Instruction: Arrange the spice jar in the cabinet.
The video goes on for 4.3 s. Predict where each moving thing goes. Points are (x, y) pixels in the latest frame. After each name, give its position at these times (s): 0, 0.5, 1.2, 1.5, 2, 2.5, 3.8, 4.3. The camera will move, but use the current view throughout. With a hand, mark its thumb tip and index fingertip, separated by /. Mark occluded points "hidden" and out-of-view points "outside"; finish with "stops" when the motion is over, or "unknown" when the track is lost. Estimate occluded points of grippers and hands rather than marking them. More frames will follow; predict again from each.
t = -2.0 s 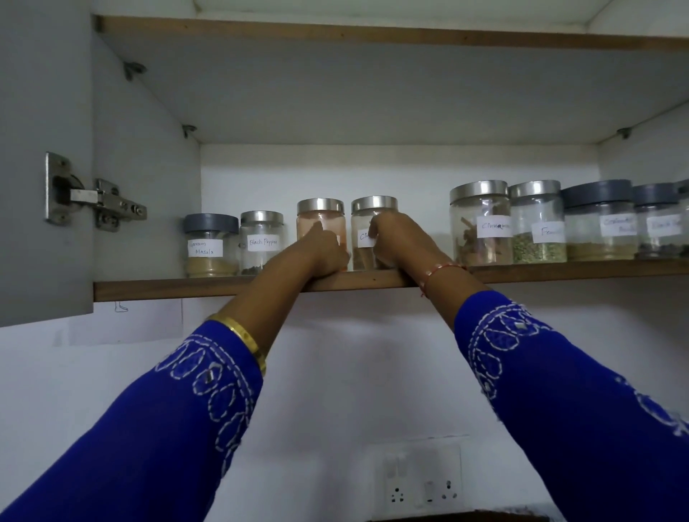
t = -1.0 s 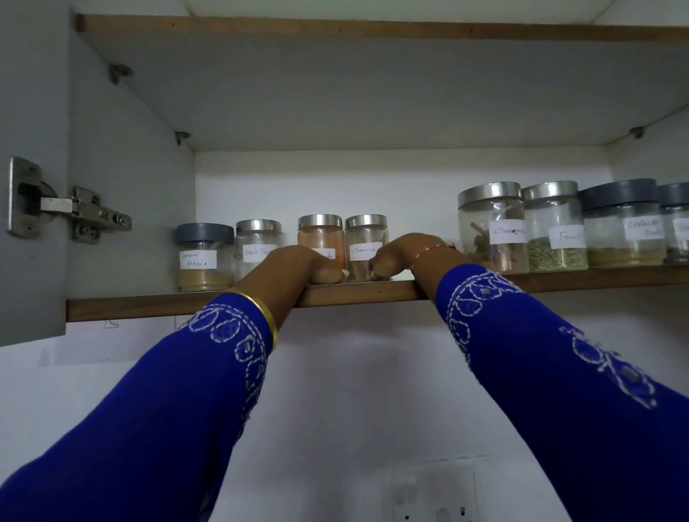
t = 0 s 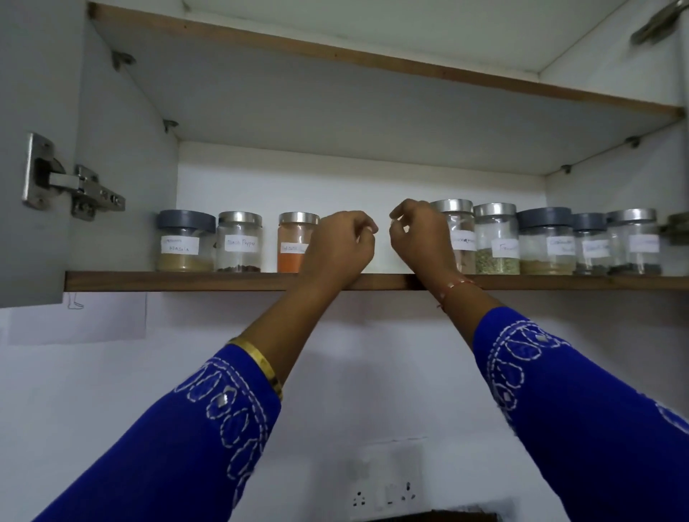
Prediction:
steel-lidded jar of cinnamon sticks: (456, 237) (467, 236) (445, 237) (431, 240) (402, 246) (408, 247) stops
steel-lidded jar of green fennel: (496, 239) (500, 238) (470, 244) (457, 245) (430, 251) (442, 250) stops
grey-lidded coriander powder jar: (546, 241) (546, 241) (546, 241) (546, 241) (546, 241) (546, 241) (548, 240) (522, 243)
grey-lidded black pepper jar: (591, 244) (591, 244) (591, 244) (591, 244) (591, 244) (591, 244) (593, 243) (569, 246)
left hand: (361, 222)/(373, 222) (460, 242)/(456, 235) (469, 255)/(447, 243) (459, 263)/(440, 251) (420, 271)/(402, 262) (424, 262)/(405, 262) (610, 267)/(586, 245) (597, 263)/(547, 262)
right hand: (401, 218)/(395, 213) (505, 240)/(506, 224) (477, 261)/(465, 258) (464, 263)/(453, 259) (444, 276)/(439, 266) (457, 255)/(443, 245) (629, 258)/(623, 237) (591, 257)/(578, 257)

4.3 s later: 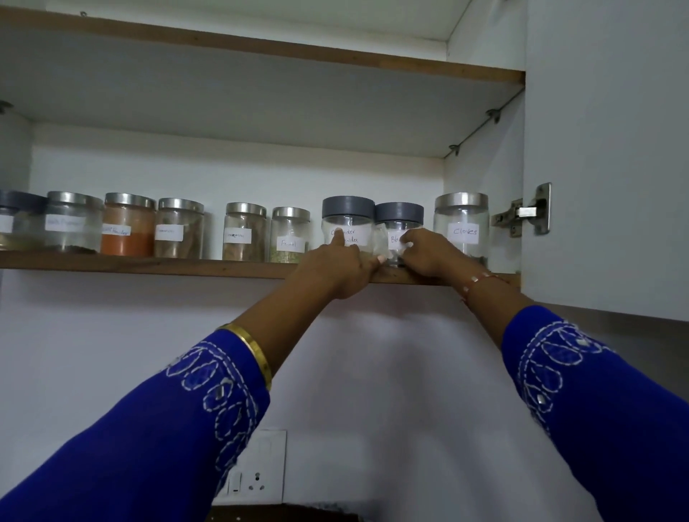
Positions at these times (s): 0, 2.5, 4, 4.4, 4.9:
grey-lidded coriander powder jar: (348, 230) (338, 243) stops
grey-lidded black pepper jar: (398, 235) (382, 244) (382, 237) stops
steel-lidded jar of cloves: (462, 230) (462, 230) (428, 241) (426, 242) (423, 244)
left hand: (379, 254)/(355, 252) (367, 227)/(364, 233) (418, 255)/(415, 249) unknown
right hand: (403, 248)/(404, 247) (391, 229)/(376, 226) (432, 262)/(431, 235) unknown

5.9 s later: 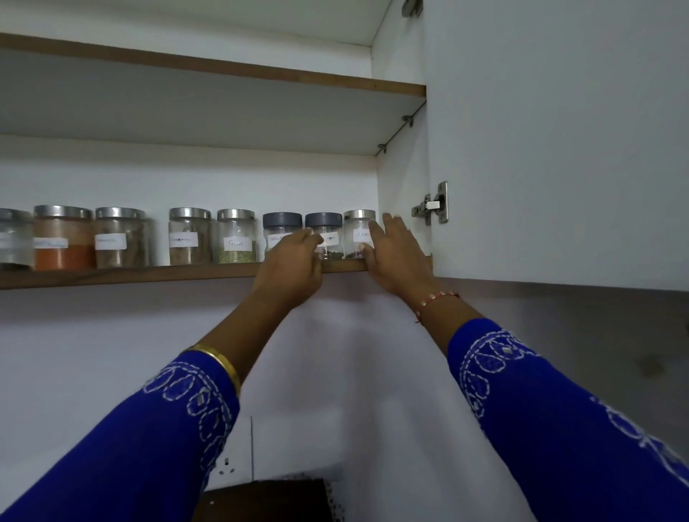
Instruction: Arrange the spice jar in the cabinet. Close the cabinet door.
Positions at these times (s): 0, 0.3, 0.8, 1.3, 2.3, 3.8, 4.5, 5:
left hand: (315, 254)/(318, 237) (277, 258)/(283, 232) (59, 267)/(79, 226) outside unknown
right hand: (365, 242)/(374, 216) (350, 244)/(363, 207) (222, 252)/(251, 204) outside unknown

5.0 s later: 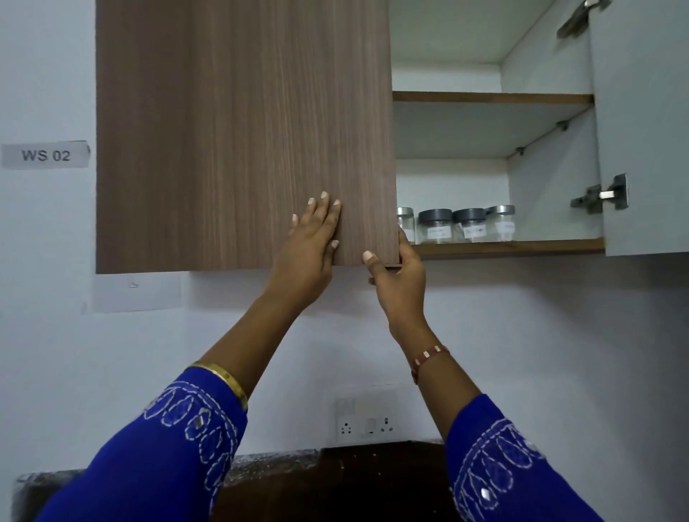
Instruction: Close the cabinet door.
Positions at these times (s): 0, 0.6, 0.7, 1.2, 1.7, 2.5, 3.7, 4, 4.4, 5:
wood-grain cabinet door: (245, 135) (234, 153) (231, 156) (233, 173) (240, 160) stops
wood-grain cabinet door: (644, 127) (644, 127) (644, 127) (644, 127) (644, 127) outside outside outside (611, 75) (528, 120)
left hand: (330, 236)/(332, 196) (338, 248)/(337, 211) (339, 250)/(338, 213) (338, 254)/(338, 216) (422, 242)/(424, 212) outside outside outside (634, 107)/(597, 59) (427, 194)/(423, 166)
right hand: (362, 250)/(392, 225) (366, 254)/(392, 231) (367, 256)/(395, 232) (367, 257)/(391, 234) (479, 248)/(490, 213) outside outside outside (621, 195)/(648, 149) (423, 244)/(460, 197)

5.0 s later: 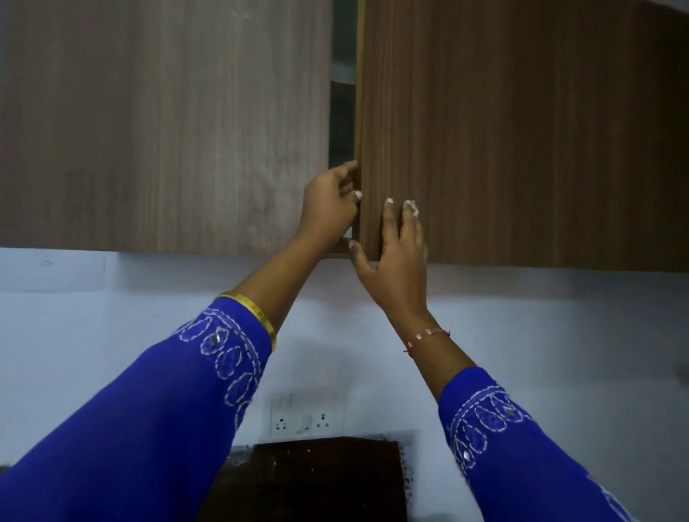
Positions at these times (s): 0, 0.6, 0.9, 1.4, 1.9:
wood-grain cabinet door: (463, 129) (437, 146) (427, 156) (419, 168) (421, 190)
left hand: (358, 190)/(358, 161) (306, 240)/(303, 204) (308, 243)/(301, 213) (309, 246)/(302, 214) (305, 251)/(303, 216)
right hand: (352, 240)/(392, 197) (331, 245)/(356, 210) (328, 244)/(351, 212) (331, 245)/(345, 213) (336, 255)/(343, 220)

